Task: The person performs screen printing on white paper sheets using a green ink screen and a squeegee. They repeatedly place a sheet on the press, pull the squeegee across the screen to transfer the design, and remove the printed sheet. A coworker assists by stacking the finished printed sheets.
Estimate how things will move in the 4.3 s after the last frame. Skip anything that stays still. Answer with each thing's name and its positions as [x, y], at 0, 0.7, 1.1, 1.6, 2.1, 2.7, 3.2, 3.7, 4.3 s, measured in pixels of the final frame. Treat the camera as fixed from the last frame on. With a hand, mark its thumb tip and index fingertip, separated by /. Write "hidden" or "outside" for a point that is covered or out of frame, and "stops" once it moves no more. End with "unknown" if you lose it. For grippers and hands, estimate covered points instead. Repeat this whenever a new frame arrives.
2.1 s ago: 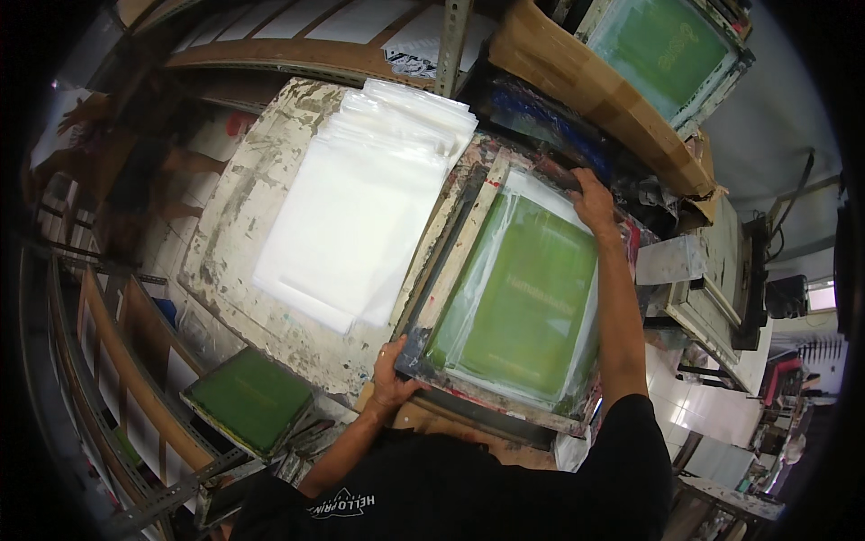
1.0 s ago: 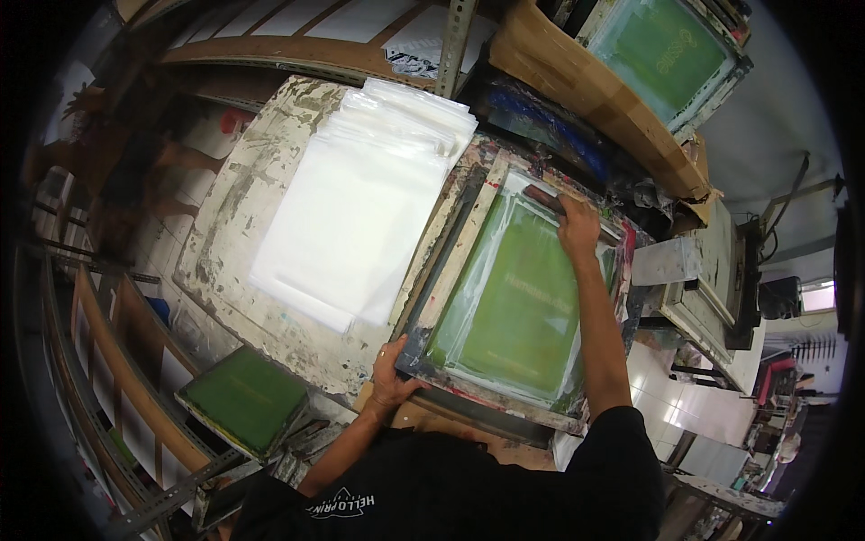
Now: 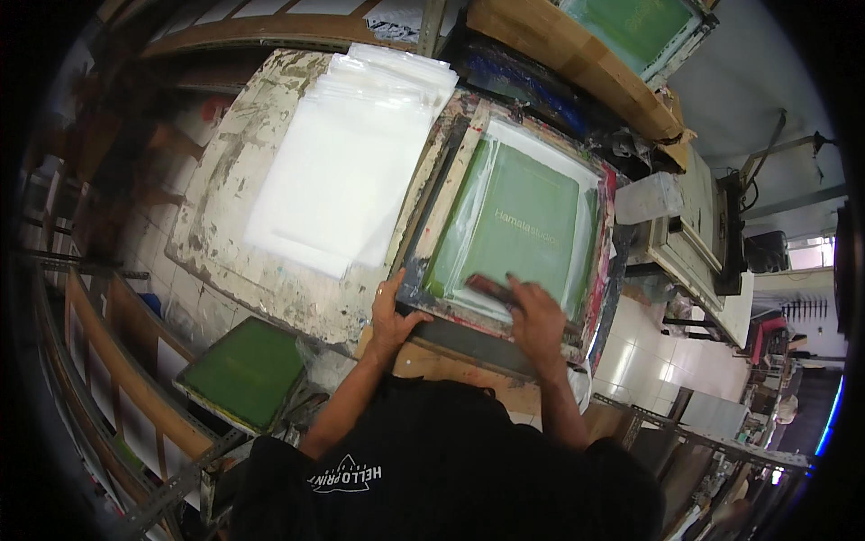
dark red squeegee: [515, 300] [524, 251] [548, 150] [561, 143] [551, 165] [552, 285] [646, 155] [656, 141] [650, 110]
wood-framed green printing screen: [516, 227] [514, 220] [508, 229] [511, 229] [509, 231] [551, 228] [602, 171] [587, 161] [580, 141]
red and black patterned sheet: hidden hidden hidden hidden hidden [496, 310] [515, 231] [413, 271] [317, 381]
left hand: [434, 318]/[403, 271] [425, 319]/[405, 276] [425, 328]/[403, 282] [428, 325]/[402, 280] [426, 326]/[400, 281] [462, 279]/[411, 225] [457, 252]/[436, 239] [354, 329]/[349, 319] [330, 438]/[326, 435]
right hand: [513, 311]/[510, 278] [511, 264]/[516, 224] [542, 168]/[547, 133] [559, 155]/[560, 131] [549, 168]/[542, 147] [537, 306]/[556, 254] [610, 150]/[629, 122] [627, 128]/[638, 108] [634, 108]/[643, 89]

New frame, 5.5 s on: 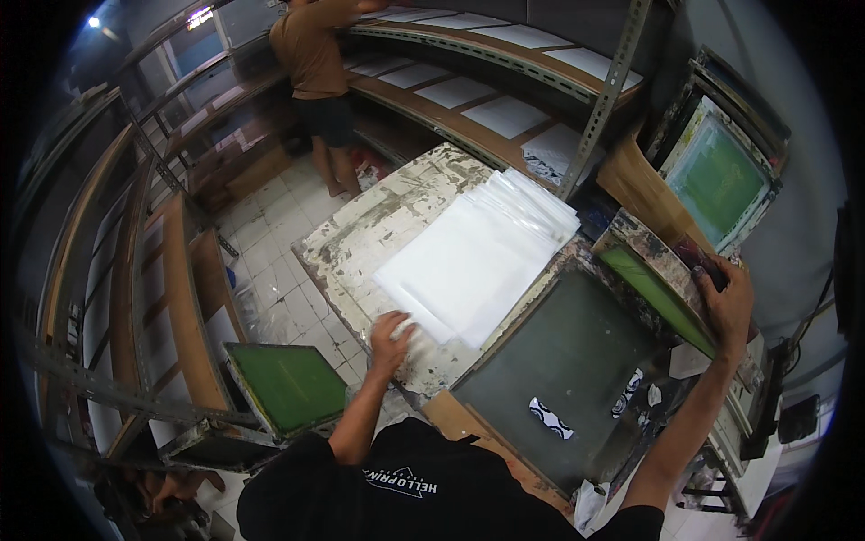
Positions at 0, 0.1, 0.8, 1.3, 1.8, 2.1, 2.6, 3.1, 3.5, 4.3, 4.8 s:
wood-framed green printing screen: [657, 288] [657, 286] [661, 283] [665, 279] [663, 280] [667, 275] [684, 291] [684, 293] [682, 291] [669, 302] [670, 299]
translucent white sheet: hidden hidden [471, 258] [479, 263] [483, 272] [514, 318] [590, 355] [590, 364] stops
left hand: [413, 326]/[406, 316] [456, 323]/[451, 307] [470, 322]/[467, 318] [474, 333]/[472, 320] [473, 309]/[471, 306] [512, 370]/[519, 346] [570, 413]/[592, 390] [568, 422]/[591, 399] [563, 414]/[587, 384] [560, 422]/[578, 390] unknown
right hand: [702, 274]/[714, 259] [705, 276]/[716, 259] [703, 274]/[716, 258] [704, 265]/[711, 253] [700, 264]/[708, 256] [700, 262]/[711, 251] [696, 263]/[710, 252] [695, 256]/[706, 255] [695, 258]/[705, 256] [689, 280]/[702, 274] [688, 273]/[700, 272]

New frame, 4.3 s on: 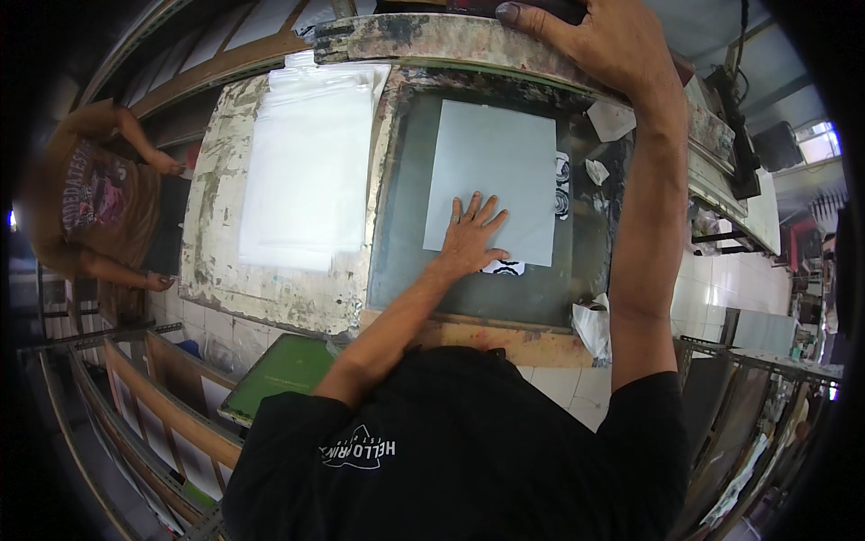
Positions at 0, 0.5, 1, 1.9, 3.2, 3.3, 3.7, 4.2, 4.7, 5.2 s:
dark red squeegee: [557, 9] hidden hidden [521, 157] [503, 210] [494, 225] [496, 244] [511, 116] [509, 98] [494, 231]
wood-framed green printing screen: [507, 61] [510, 57] [514, 56] [486, 136] [479, 158] [480, 161] [488, 177] [484, 185] [485, 185] [485, 157]
translucent white sheet: [492, 180] [493, 180] [494, 180] [453, 231] [453, 231] hidden hidden hidden hidden hidden
right hand: [513, 13]/outside [507, 6]/[538, 1] [509, 2]/[541, 11] [505, 175]/[521, 120] [503, 214]/[506, 169] [499, 237]/[495, 198] [501, 262]/[478, 216] [516, 128]/[498, 92] [512, 105]/[495, 81] [498, 251]/[482, 204]

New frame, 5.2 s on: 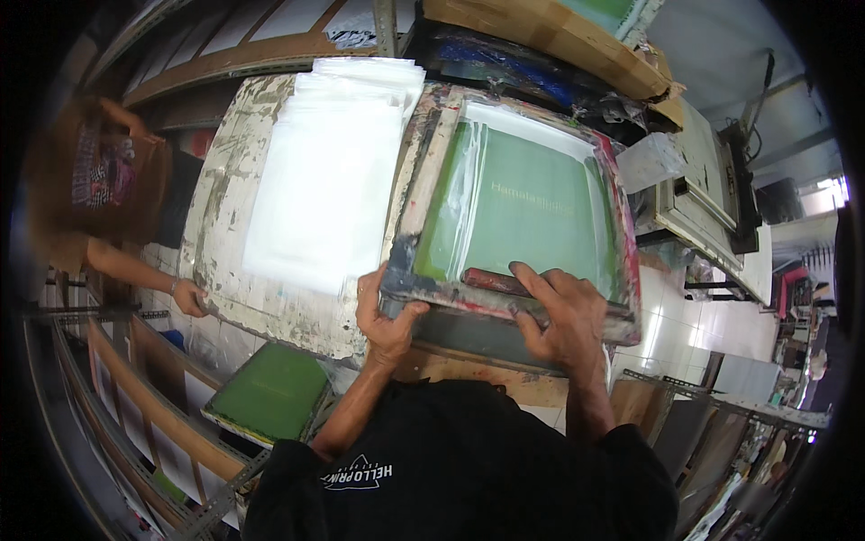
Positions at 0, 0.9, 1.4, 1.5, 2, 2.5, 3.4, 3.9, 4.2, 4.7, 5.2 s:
dark red squeegee: [522, 287] [631, 54] [626, 42] [627, 42] [627, 41] [625, 42] hidden hidden hidden hidden hidden
wood-framed green printing screen: [520, 210] [574, 80] [546, 83] [546, 81] [545, 86] [546, 81] [606, 98] [591, 101] [593, 105] [594, 106] [567, 104]
translucent white sheet: hidden [513, 224] [359, 207] [328, 209] [234, 193] [234, 193] hidden hidden hidden hidden hidden
translucent white sheet: hidden hidden hidden hidden [332, 196] [367, 186] [511, 216] [510, 222] [516, 223] [515, 221] [522, 222]
left hand: [429, 301]/[387, 264] [479, 146]/[470, 143] [265, 189]/[268, 192] [232, 212]/[236, 215] [376, 264]/[366, 253] [410, 259]/[403, 245] [545, 286]/[558, 251] [542, 298]/[558, 262] [499, 299]/[515, 239] [488, 299]/[503, 236] [509, 289]/[505, 208]
right hand: [521, 306]/[515, 261] [613, 63]/[623, 27] [621, 63]/[619, 24] [626, 62]/[620, 24] [637, 63]/[630, 25] [630, 62]/[619, 25] [618, 73]/[625, 44] [606, 63]/[620, 43] [601, 64]/[617, 41] [611, 65]/[620, 46] [600, 82]/[610, 66]

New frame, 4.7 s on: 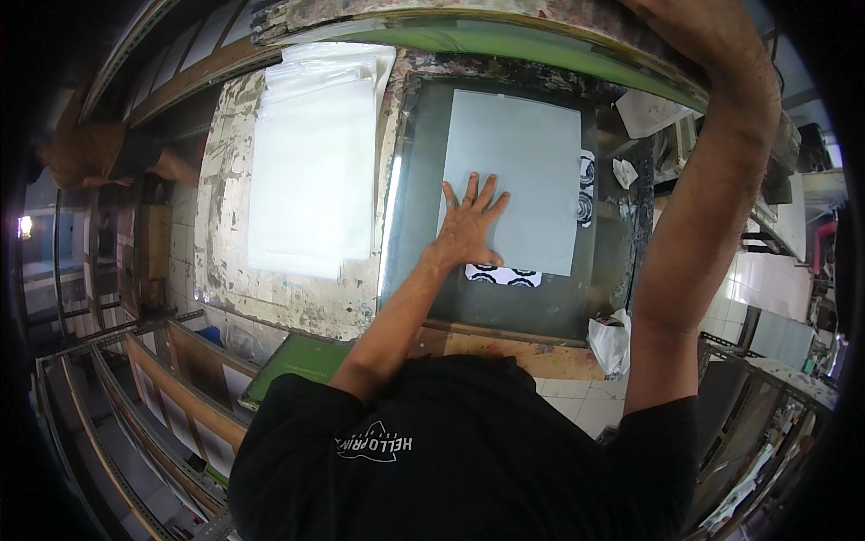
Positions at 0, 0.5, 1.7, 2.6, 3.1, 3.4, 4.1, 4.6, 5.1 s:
dark red squeegee: hidden hidden [526, 118] [523, 184] [576, 43] [573, 18] outside outside outside
wood-framed green printing screen: [514, 30] [491, 38] [493, 186] [505, 175] [500, 94] [496, 20] [491, 23] [486, 37] [505, 28]
translucent white sheet: [511, 179] [511, 181] hidden hidden [500, 195] [511, 180] [388, 170] [253, 219] [215, 135]
left hand: [494, 265]/[504, 195] [510, 254]/[493, 167] [435, 305]/[397, 262] [432, 298]/[389, 260] [396, 117]/[373, 104] [455, 114]/[449, 102] [295, 163]/[297, 161] [271, 230]/[258, 228] [370, 227]/[368, 223]
right hand: outside outside [524, 134]/[514, 93] [527, 193]/[504, 166] [569, 83]/[575, 22] outside outside outside outside

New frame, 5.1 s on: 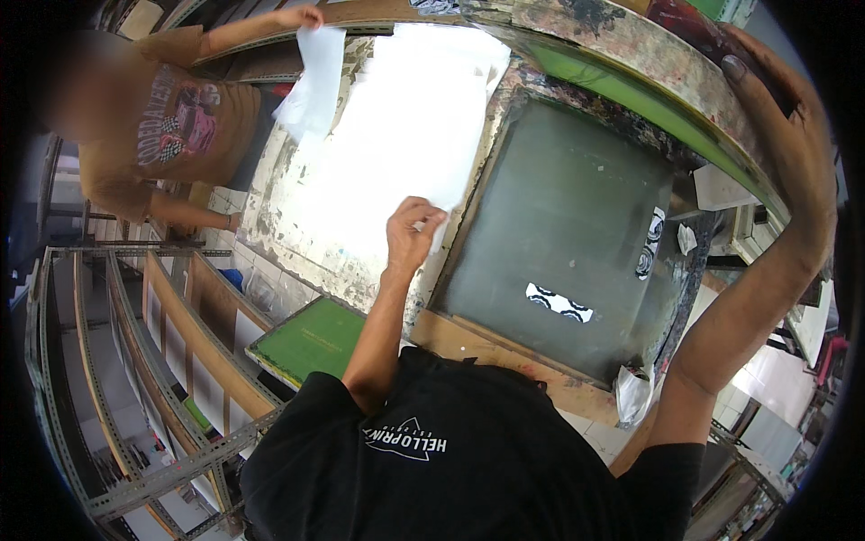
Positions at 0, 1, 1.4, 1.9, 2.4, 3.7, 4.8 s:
dark red squeegee: [716, 42] hidden hidden hidden hidden [568, 292] [620, 129]
wood-framed green printing screen: [642, 84] [683, 104] [676, 101] [673, 105] [664, 98] [583, 212] [578, 214]
translucent white sheet: [406, 162] [584, 213] [584, 215] [588, 216] [586, 216] hidden hidden
left hand: [446, 221]/[445, 217] [588, 287]/[610, 250] [588, 292]/[609, 255] [550, 286]/[579, 241] [529, 290]/[559, 241] [486, 306]/[461, 252] [483, 312]/[459, 263]
right hand: [735, 78]/[732, 42] [712, 55]/[710, 45] [707, 50]/[714, 46] [706, 58]/[712, 43] [718, 59]/[715, 44] [560, 298]/[560, 259] [624, 139]/[613, 110]

